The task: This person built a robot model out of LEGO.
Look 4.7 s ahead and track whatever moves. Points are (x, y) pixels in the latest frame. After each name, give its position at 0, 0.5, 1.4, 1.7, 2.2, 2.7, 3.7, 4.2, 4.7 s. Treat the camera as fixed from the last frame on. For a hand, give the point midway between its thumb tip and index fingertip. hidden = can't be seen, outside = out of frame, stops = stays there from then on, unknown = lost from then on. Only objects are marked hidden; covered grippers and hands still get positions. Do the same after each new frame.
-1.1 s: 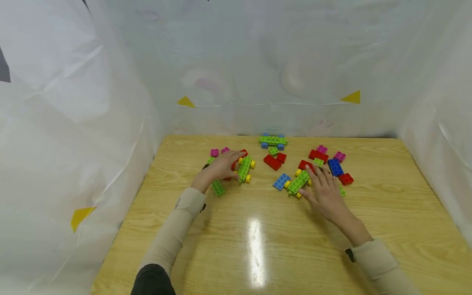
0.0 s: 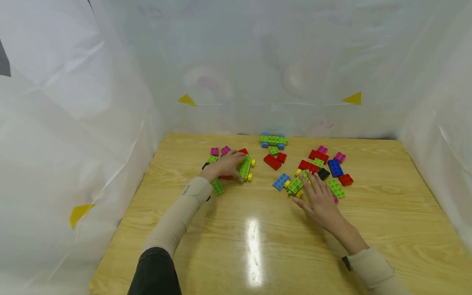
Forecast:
green car base with yellow wheels: (246, 168) (246, 170) (246, 175) (247, 177) (247, 180) (248, 184) (251, 192) (250, 196) (250, 200)
left hand: (248, 168) (249, 172) (249, 176) (249, 177) (248, 180) (249, 184) (252, 193) unknown
right hand: (299, 187) (294, 186) (270, 179) (264, 175) (255, 178) (255, 183) (255, 189) (255, 194) (254, 197)

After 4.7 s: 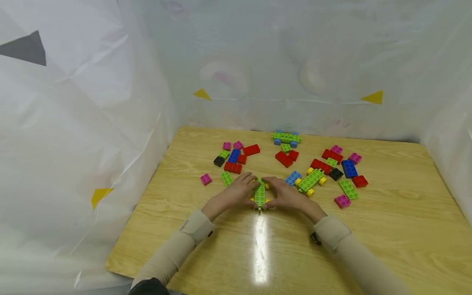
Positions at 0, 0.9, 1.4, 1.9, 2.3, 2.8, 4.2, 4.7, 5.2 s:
green car base with yellow wheels: (260, 195) (263, 200) (264, 202) (267, 202) stops
pink square brick: (206, 179) (206, 179) (206, 179) (206, 179) (206, 179) (206, 179) (206, 178) (206, 178) (219, 174)
left hand: (261, 196) (264, 201) (266, 202) (269, 203) (271, 204) (271, 204) (210, 178) (209, 179) (223, 176)
right hand: (264, 193) (266, 198) (268, 200) (272, 200) stops

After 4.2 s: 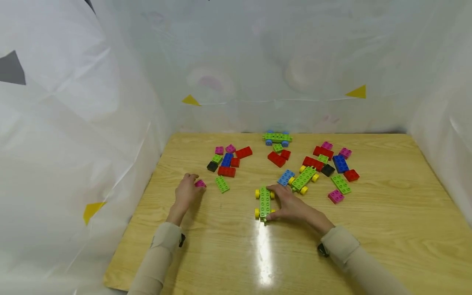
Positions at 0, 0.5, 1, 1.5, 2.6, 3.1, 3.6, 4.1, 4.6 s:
pink square brick: (200, 184) (200, 184) (212, 179) (238, 181) (263, 195) stops
left hand: (204, 183) (203, 185) (217, 180) (242, 183) (268, 195) stops

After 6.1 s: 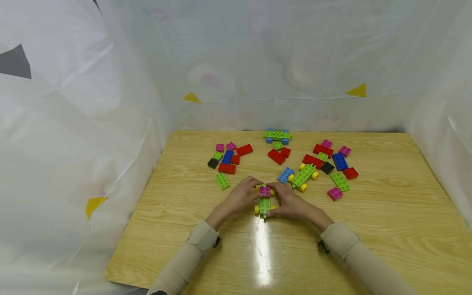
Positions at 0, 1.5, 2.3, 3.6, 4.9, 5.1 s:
lime green rectangular plate: (223, 181) (226, 183) (247, 181) (264, 192) stops
left hand: (264, 189) (230, 182) (251, 182) (269, 191) stops

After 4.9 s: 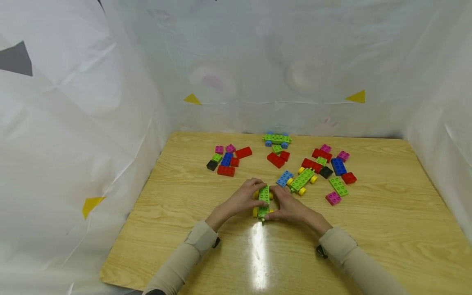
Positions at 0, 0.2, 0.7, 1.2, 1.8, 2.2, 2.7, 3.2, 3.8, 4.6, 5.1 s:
red square brick: (235, 162) (235, 162) (235, 162) (235, 162) (235, 162) (235, 162) (235, 162) (235, 162) (235, 162) (238, 164) (250, 166)
left hand: (269, 194) (269, 194) (269, 194) (269, 194) (269, 194) (269, 194) (269, 194) (258, 176) (240, 161) (241, 164) (256, 167)

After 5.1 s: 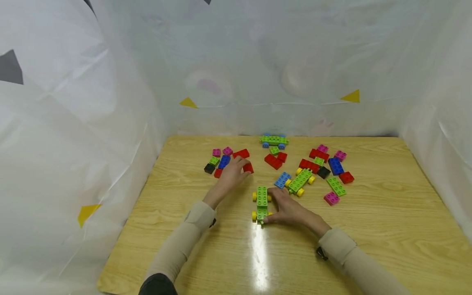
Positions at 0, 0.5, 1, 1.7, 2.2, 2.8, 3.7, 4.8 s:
red square brick: (248, 168) (260, 186) stops
left hand: (253, 169) (266, 187) (266, 189) (268, 189) (268, 190) (268, 190) (268, 191) (266, 188)
right hand: (266, 205) (266, 205) (265, 206) (265, 201) (264, 194) (264, 196) (264, 197) (266, 194)

